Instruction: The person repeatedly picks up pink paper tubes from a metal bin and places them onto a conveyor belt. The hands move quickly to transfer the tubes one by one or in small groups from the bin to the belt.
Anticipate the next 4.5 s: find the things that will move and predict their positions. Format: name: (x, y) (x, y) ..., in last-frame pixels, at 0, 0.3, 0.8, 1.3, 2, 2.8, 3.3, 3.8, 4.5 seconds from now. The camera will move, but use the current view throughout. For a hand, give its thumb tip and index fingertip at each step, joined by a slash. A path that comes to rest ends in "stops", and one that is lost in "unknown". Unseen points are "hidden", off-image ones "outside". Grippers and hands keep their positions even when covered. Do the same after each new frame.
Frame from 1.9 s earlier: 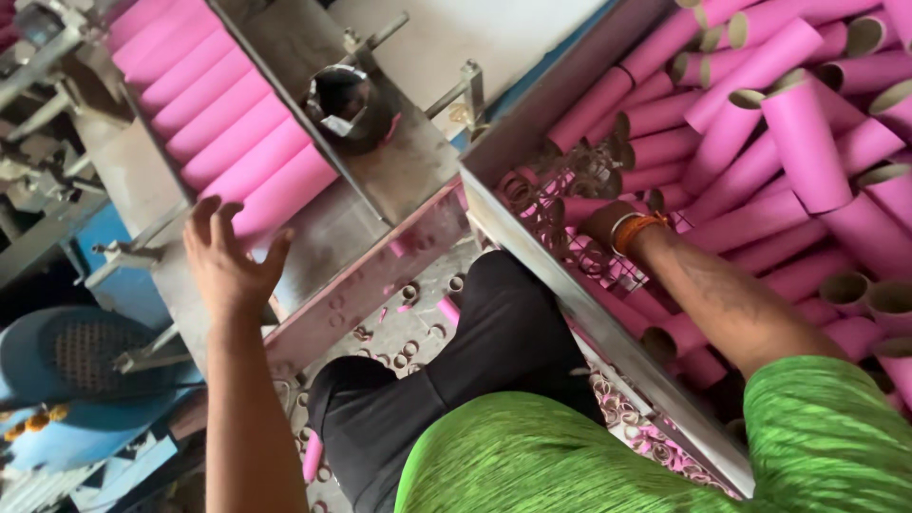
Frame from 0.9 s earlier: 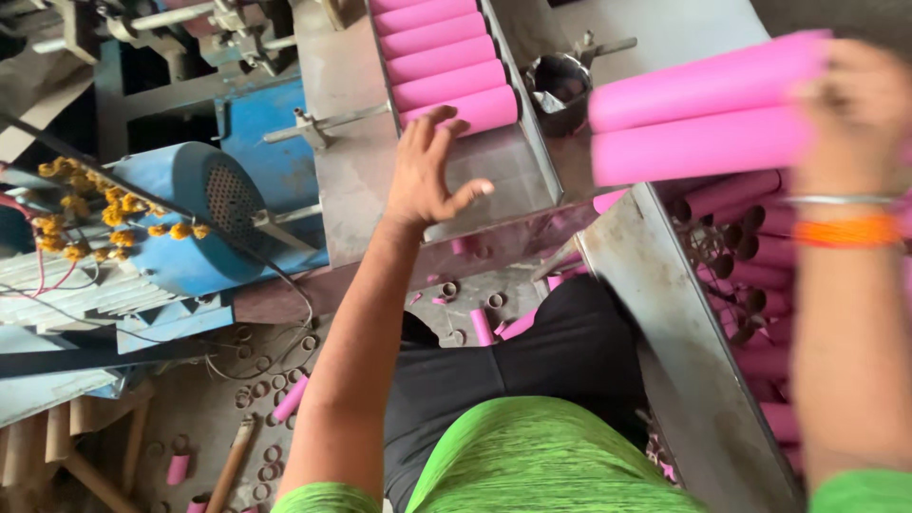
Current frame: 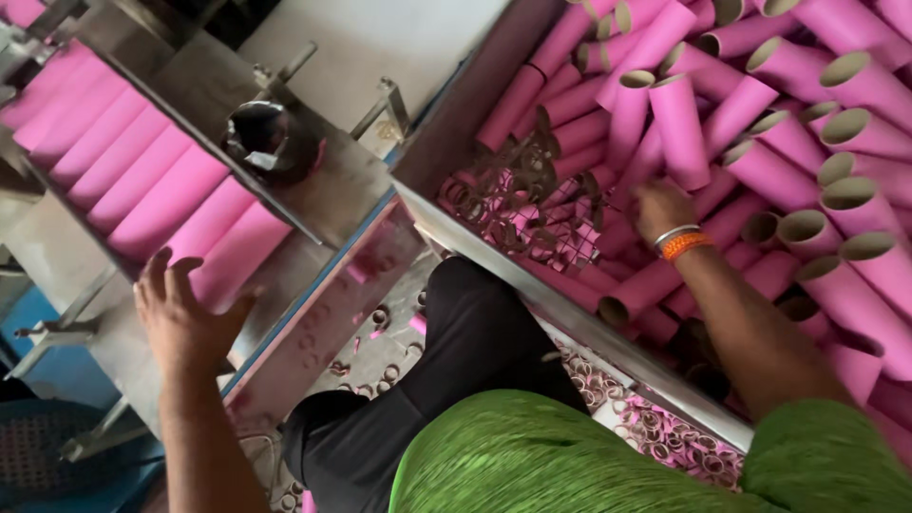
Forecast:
pair of pink paper tubes: (221, 242) (170, 205) stops
pair of pink paper tubes: (656, 125) (666, 121) (674, 145) (345, 110) (254, 230) (206, 211) stops
pink paper tubes: hidden hidden hidden hidden hidden (657, 148) (628, 169) (521, 68) (255, 223)
left hand: (255, 288)/(197, 263) (248, 280)/(198, 263) (247, 283)/(199, 262) (249, 295)/(163, 259) (280, 288)/(228, 244) (253, 268)/(191, 252) (250, 269)/(184, 248) (258, 275)/(178, 242) (242, 268)/(209, 238)
right hand: (632, 191)/(633, 178) (646, 91)/(642, 74) (627, 121)/(623, 115) (393, 68)/outside (474, 114)/(478, 97) (646, 133)/(661, 98) (638, 159)/(632, 143) (579, 77)/(576, 78) (528, 140)/(527, 130)

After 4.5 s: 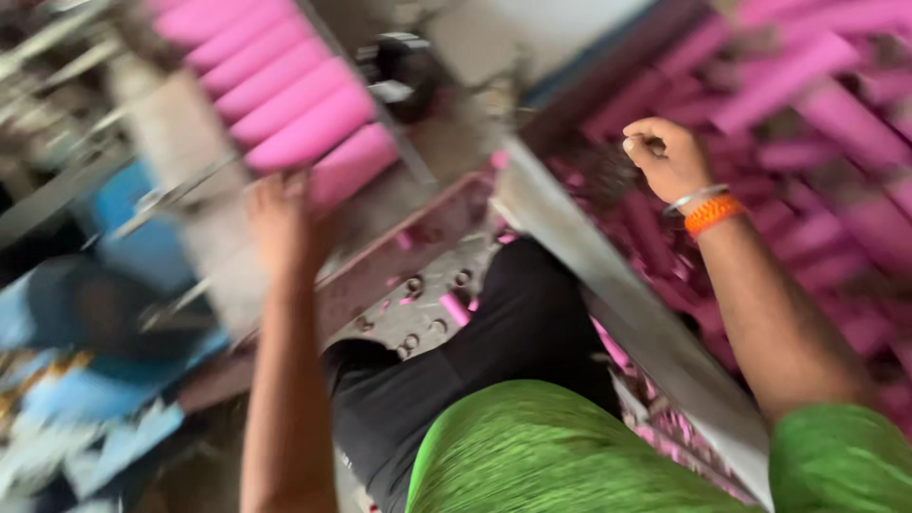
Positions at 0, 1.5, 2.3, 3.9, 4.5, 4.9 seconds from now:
pink paper tubes: (346, 167) (281, 128) (281, 128) (281, 128) hidden hidden
pair of pink paper tubes: hidden (667, 67) (364, 174) (275, 102) stops
pair of pink paper tubes: hidden hidden hidden hidden (344, 170) (318, 173)
left hand: (323, 207)/(303, 170) (345, 208)/(295, 169) (360, 238)/(322, 175) (345, 222)/(284, 160) (349, 225)/(305, 177) (339, 210)/(295, 177)
right hand: (627, 149)/(627, 140) (716, 73)/(716, 64) (640, 79)/(643, 81) unknown

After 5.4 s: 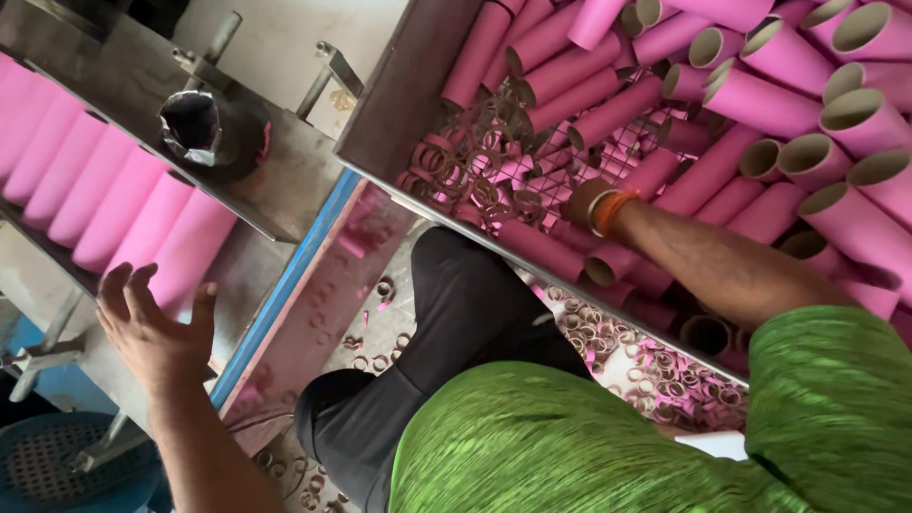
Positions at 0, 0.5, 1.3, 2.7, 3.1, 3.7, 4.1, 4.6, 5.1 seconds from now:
pink paper tube: (644, 178) (608, 160) (216, 259) (131, 234) stops
pair of pink paper tubes: hidden hidden hidden (534, 157) (337, 86) (236, 237) (214, 243) (158, 229) (158, 229)
left hand: (211, 288)/(152, 283) (196, 289)/(131, 279) (234, 297)/(168, 269) (211, 294)/(147, 280) (209, 312)/(120, 284) (248, 297)/(192, 263) (235, 295)/(186, 276) (230, 299)/(152, 277) (195, 300)/(115, 287)
right hand: (580, 213)/(576, 205) (594, 193)/(586, 184) (257, 219)/(257, 196) (543, 142)/(530, 128) (297, 80)/(301, 69) (341, 98)/(345, 85) (597, 112)/(611, 84) (583, 121)/(575, 104) (446, 41)/(440, 21)

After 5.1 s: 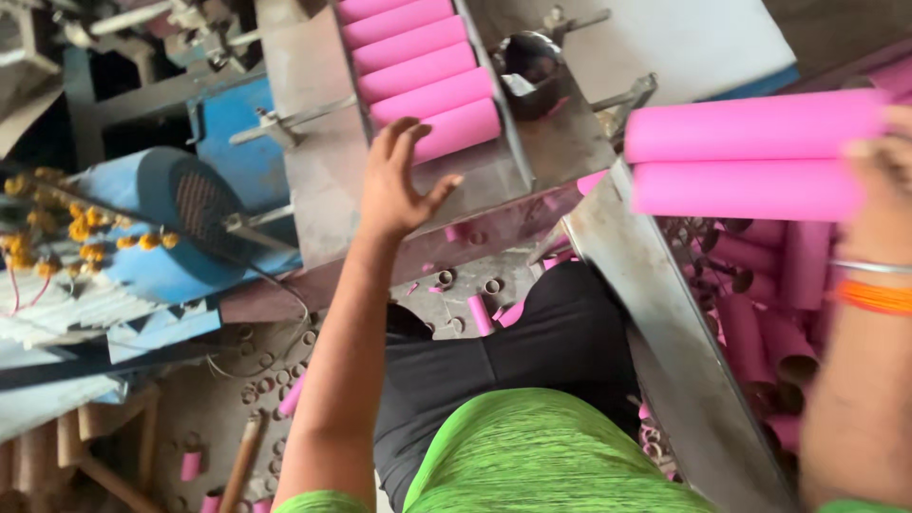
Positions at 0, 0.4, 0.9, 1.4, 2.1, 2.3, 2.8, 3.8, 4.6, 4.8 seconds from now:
pink paper tube: (755, 125) (479, 159) (447, 136) (439, 90) stops
pink paper tube: (748, 190) (510, 209) (530, 20) (548, 37) (463, 145) (445, 112) stops
pair of pink paper tubes: hidden hidden hidden hidden hidden hidden (757, 252) (618, 118) (455, 150) (431, 99)
left hand: (460, 179)/(428, 127) (459, 196)/(449, 145) (450, 191)/(428, 129) (462, 187)/(415, 114) (454, 189)/(436, 133) (452, 189)/(441, 135) (447, 190)/(436, 143) (465, 196)/(418, 115) (455, 199)/(439, 134) (446, 187)/(429, 137)
right hand: (829, 159)/(842, 144) (545, 145)/(536, 125) outside outside (769, 177)/(783, 166) (748, 293)/(763, 270) (714, 256)/(717, 256) (726, 122)/(711, 118) (827, 270)/(824, 267) (750, 342)/(761, 325)

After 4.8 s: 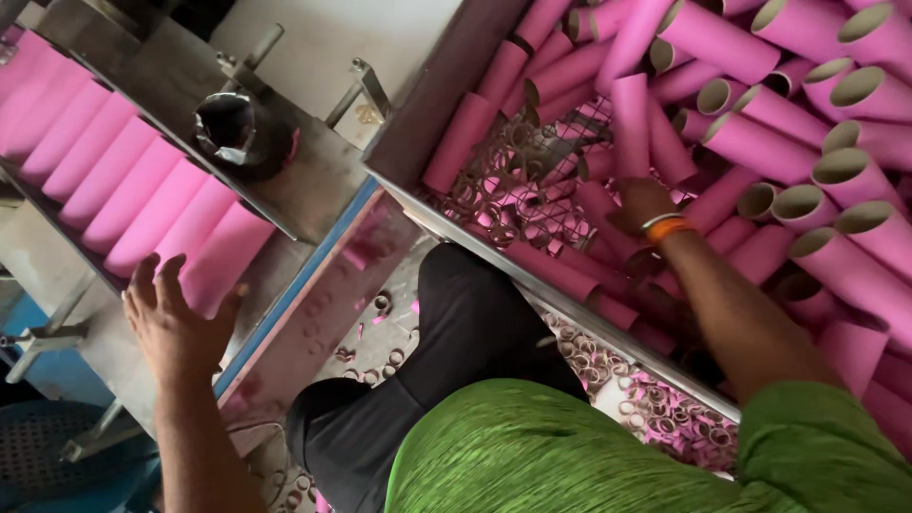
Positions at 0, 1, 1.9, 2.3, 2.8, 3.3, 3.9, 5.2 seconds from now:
pair of pink paper tubes: hidden (626, 208) (213, 263) (221, 253) (221, 251) (155, 216) stops
pair of pink paper tubes: hidden hidden hidden hidden hidden (522, 102) (526, 149) (248, 228)
left hand: (241, 289)/(182, 263) (225, 286)/(172, 271) (258, 302)/(181, 261) (260, 304)/(199, 263) (251, 293)/(192, 264) (248, 302)/(194, 274) (238, 295)/(176, 266) (262, 287)/(198, 249)
right hand: (613, 211)/(614, 189) (626, 239)/(621, 213) (246, 207)/(212, 222) (465, 109)/(436, 97) (527, 158)/(528, 127) (529, 65)/(531, 33) (558, 110)/(557, 106) (593, 97)/(602, 82)

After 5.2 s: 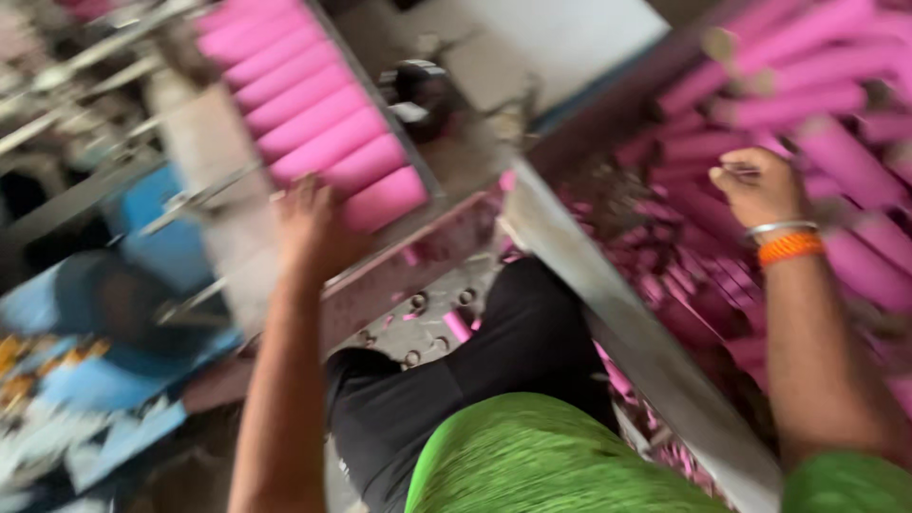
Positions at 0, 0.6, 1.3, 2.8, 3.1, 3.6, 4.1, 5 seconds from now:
pair of pink paper tubes: (370, 187) (329, 176) (329, 176) hidden hidden hidden hidden hidden
pink paper tube: hidden (693, 215) (373, 204) (333, 160) stops
pair of pink paper tubes: hidden hidden hidden (876, 288) (789, 223) (426, 147) (358, 183) (340, 181)
left hand: (368, 240)/(332, 188) (350, 234)/(332, 194) (371, 247)/(330, 191) (349, 232)/(326, 200) (363, 237)/(334, 199) (349, 228)/(306, 178) (352, 230)/(329, 204) (314, 225)/(299, 202)
right hand: (711, 174)/(722, 164) (714, 218)/(722, 198) (395, 168)/(370, 156) (812, 252)/(822, 250) (799, 214)/(797, 207) (475, 120)/(460, 109) (501, 144)/(491, 131) (665, 309)/(674, 304)

